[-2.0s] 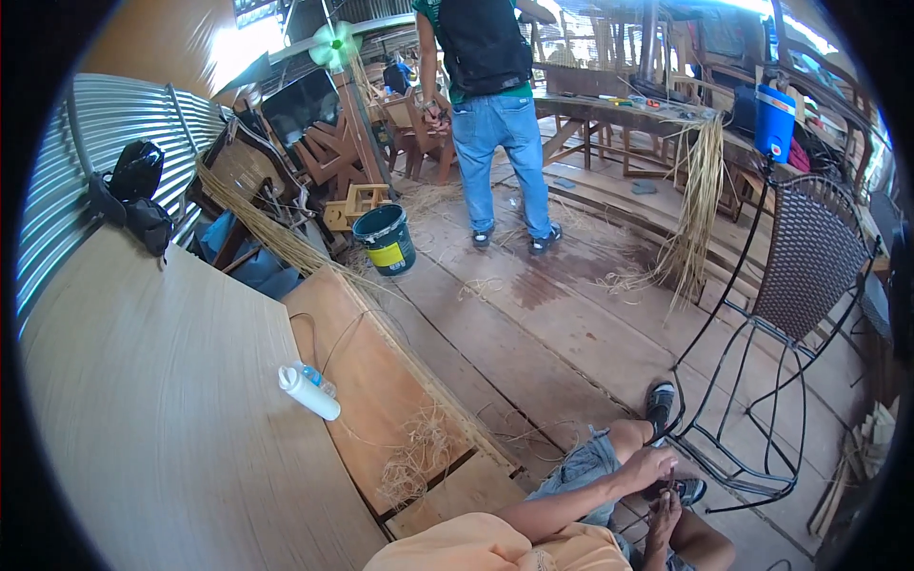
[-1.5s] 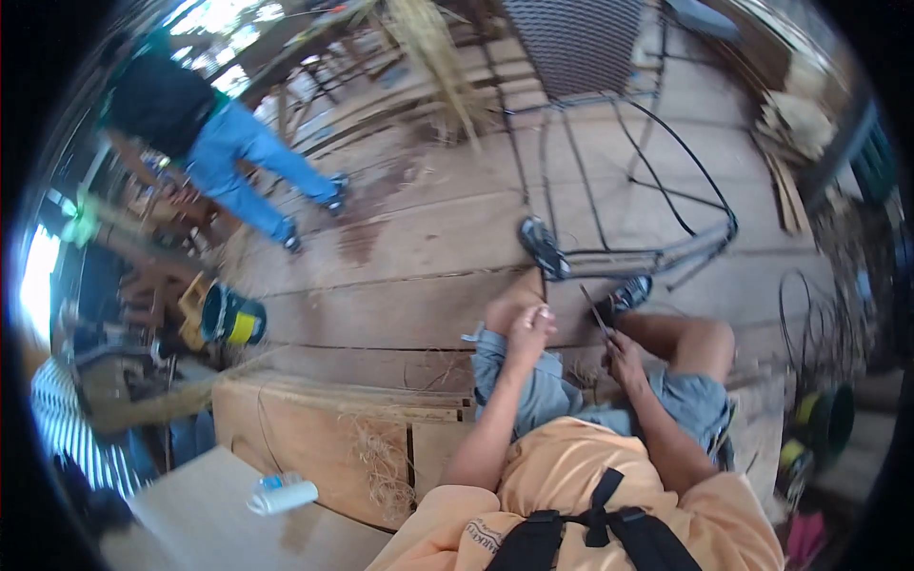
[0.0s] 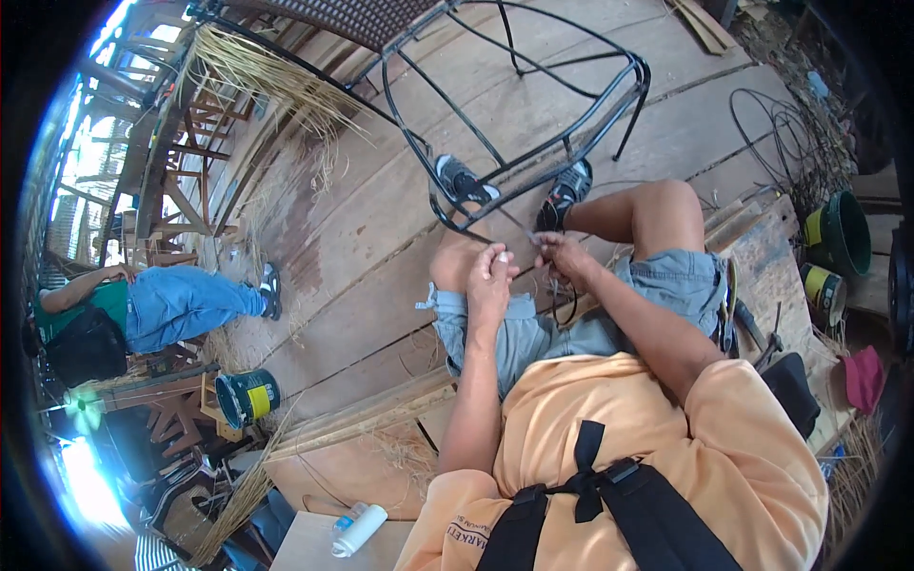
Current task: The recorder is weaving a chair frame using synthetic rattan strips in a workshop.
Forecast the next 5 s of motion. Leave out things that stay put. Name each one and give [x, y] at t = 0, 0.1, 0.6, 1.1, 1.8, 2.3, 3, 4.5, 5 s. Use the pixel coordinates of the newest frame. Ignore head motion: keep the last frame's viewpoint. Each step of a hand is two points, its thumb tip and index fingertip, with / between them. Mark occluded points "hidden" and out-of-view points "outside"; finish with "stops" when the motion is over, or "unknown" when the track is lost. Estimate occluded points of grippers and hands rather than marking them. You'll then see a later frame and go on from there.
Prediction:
brown synthetic rattan strip: [540, 246] [541, 239] [539, 218] [546, 239] [544, 240] [533, 233] [496, 226] [499, 231] [506, 231]
left hand: [503, 255]/[505, 248] [502, 255]/[505, 248] [486, 247]/[488, 239] [480, 250]/[482, 244] [481, 246]/[481, 237] [475, 222]/[467, 203] [477, 240]/[476, 232] [499, 250]/[499, 243] [499, 251]/[498, 242]
right hand: [542, 248]/[531, 242] [543, 244]/[530, 233] [538, 220]/[530, 218] [547, 245]/[542, 244] [548, 249]/[541, 248] [536, 235]/[526, 235] [491, 223]/[480, 223] [500, 229]/[490, 227] [511, 229]/[503, 226]

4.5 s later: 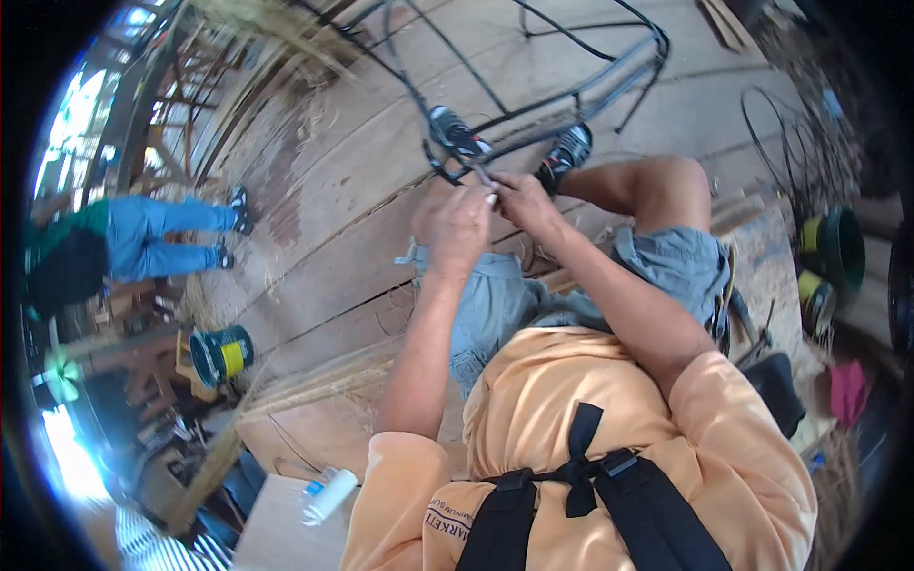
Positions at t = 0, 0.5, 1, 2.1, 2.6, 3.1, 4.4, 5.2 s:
brown synthetic rattan strip: [488, 184] [496, 184] [494, 184] [534, 184] [533, 179] [531, 182] [519, 202] [538, 185]
left hand: [487, 202]/[488, 196] [487, 204]/[487, 194] [484, 198]/[485, 191] [506, 197]/[509, 191] [506, 188]/[506, 181] [499, 189]/[502, 181] [535, 243]/[542, 229] [503, 213]/[504, 199]
right hand: [490, 183]/[479, 181] [502, 184]/[492, 181] [498, 189]/[495, 196] [531, 190]/[525, 192] [531, 186]/[522, 185] [526, 187]/[517, 183] [526, 182]/[520, 170] [537, 187]/[542, 198]

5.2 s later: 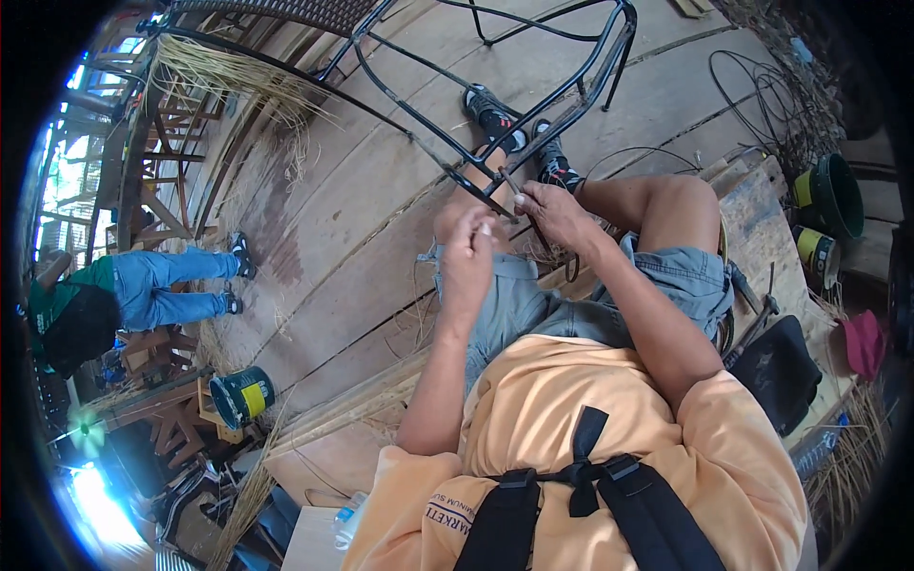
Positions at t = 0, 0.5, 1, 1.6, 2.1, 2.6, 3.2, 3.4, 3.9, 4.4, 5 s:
brown synthetic rattan strip: [518, 194] [513, 193] [510, 193] [508, 203] [529, 280] [562, 221] [571, 159] [568, 161] [542, 160] [532, 164] [507, 206]
left hand: [487, 228]/[486, 213] [481, 182]/[476, 175] [477, 181]/[484, 173] [477, 179]/[478, 177] [495, 162]/[476, 183] [495, 164]/[481, 182] [480, 148]/[472, 168] [490, 169]/[478, 175] [474, 177]/[473, 180] [475, 179]/[478, 173] [497, 229]/[505, 216]
right hand: [517, 197]/[525, 206] [514, 198]/[521, 203] [509, 200]/[513, 204] [512, 215]/[518, 208] [552, 318]/[558, 317] [556, 262]/[563, 270] [554, 178]/[551, 172] [554, 175]/[552, 171] [529, 175]/[527, 175] [525, 183]/[524, 179] [509, 212]/[500, 191]

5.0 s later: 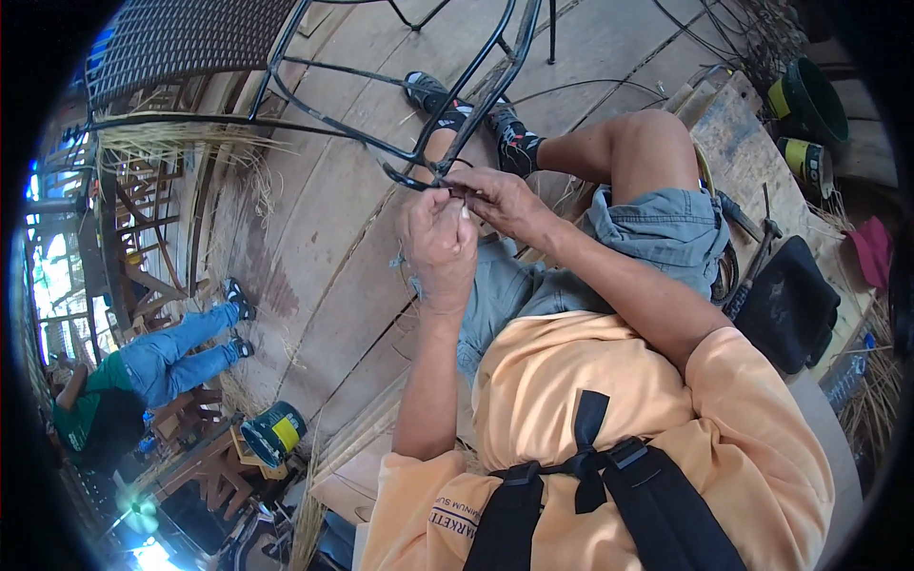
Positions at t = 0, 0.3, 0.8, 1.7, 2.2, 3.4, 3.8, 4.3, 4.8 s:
brown synthetic rattan strip: [461, 193] [471, 163] [473, 144] [462, 180] [482, 186] [471, 166] [492, 139] [468, 171] [483, 160]
left hand: [458, 219]/[462, 204] [457, 193]/[446, 177] [443, 176]/[435, 171] [465, 223]/[460, 214] [483, 213]/[473, 207] [474, 193]/[477, 174] [457, 162]/[458, 164] [451, 184]/[453, 185] [442, 180]/[440, 171]
right hand: [466, 198]/[451, 179] [476, 169]/[469, 161] [471, 152]/[467, 153] [469, 176]/[465, 167] [494, 160]/[481, 159] [483, 176]/[474, 182] [523, 99]/[526, 109] [487, 171]/[484, 160] [486, 168]/[483, 175]

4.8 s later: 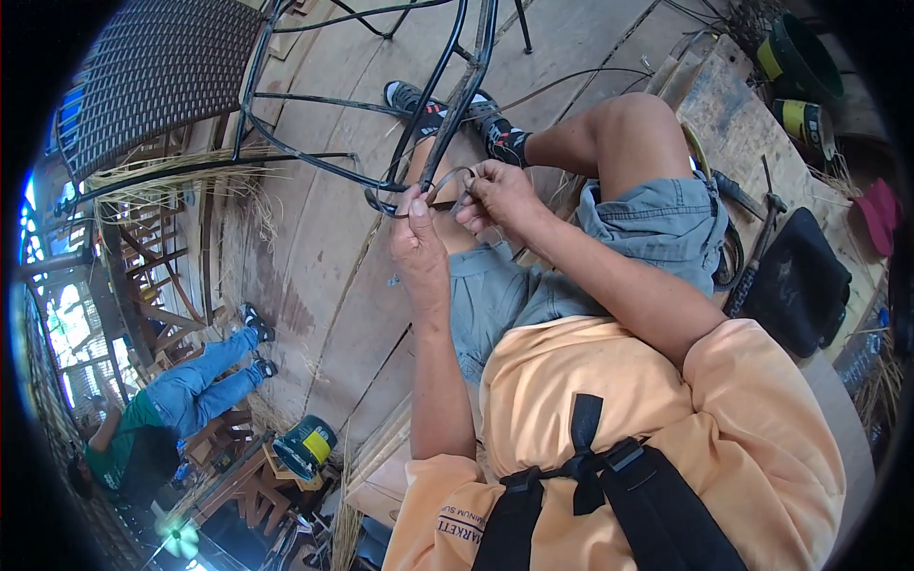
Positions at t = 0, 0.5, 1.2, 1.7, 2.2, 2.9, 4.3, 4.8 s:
brown synthetic rattan strip: [460, 171] [460, 183] [434, 187] [459, 221] [441, 185] [436, 198] [444, 195] [443, 193]
left hand: [418, 202]/[418, 190] [425, 208]/[423, 193] [436, 202]/[434, 195] [426, 207]/[441, 206] [431, 209]/[441, 202] [431, 210]/[439, 217] [425, 208]/[434, 208] [420, 203]/[428, 201]
right hand: [465, 178]/[464, 186] [464, 201]/[464, 202] [445, 219]/[432, 220] [486, 256]/[486, 250] [437, 168]/[432, 153] [445, 201]/[434, 183] [434, 193]/[434, 205] [463, 202]/[456, 198]

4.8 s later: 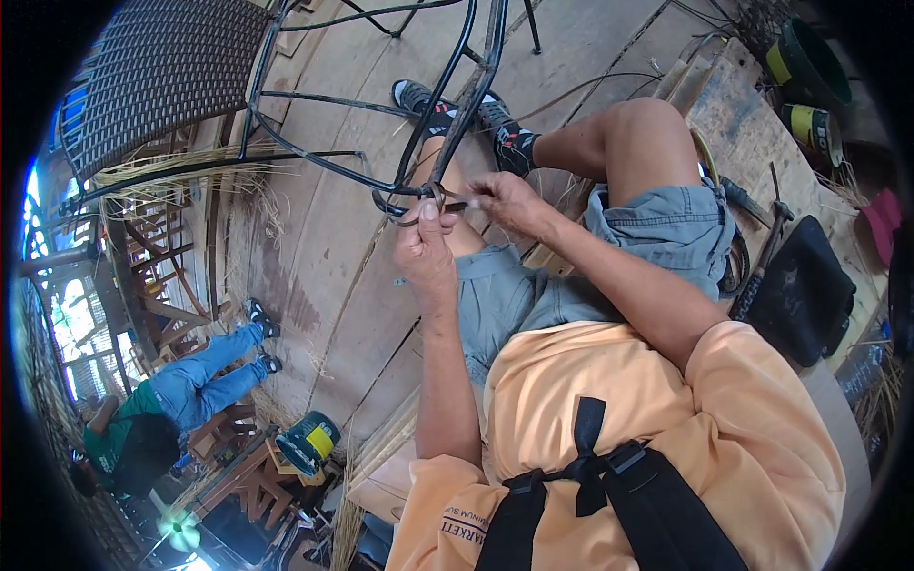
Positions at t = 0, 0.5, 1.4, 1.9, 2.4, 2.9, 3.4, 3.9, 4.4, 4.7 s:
brown synthetic rattan strip: [451, 196] [457, 207] [440, 234] [450, 224] [454, 216] [461, 221] [497, 184] [528, 205] [469, 165] [482, 173]
left hand: [428, 206]/[436, 203] [388, 187]/[401, 193] [395, 144]/[405, 188] [392, 154]/[412, 172] [399, 180]/[424, 196] [430, 246]/[455, 255] [530, 245]/[514, 223] [446, 221]/[453, 207] [454, 194]/[469, 187] [486, 186]/[486, 183]
right hand: [471, 205]/[464, 200] [491, 216]/[484, 214] [459, 279]/[465, 286] [480, 261]/[484, 266] [434, 192]/[443, 202] [491, 212]/[487, 209] [481, 186]/[474, 176] [488, 201]/[481, 203] [512, 167]/[507, 170] [510, 137]/[494, 115]

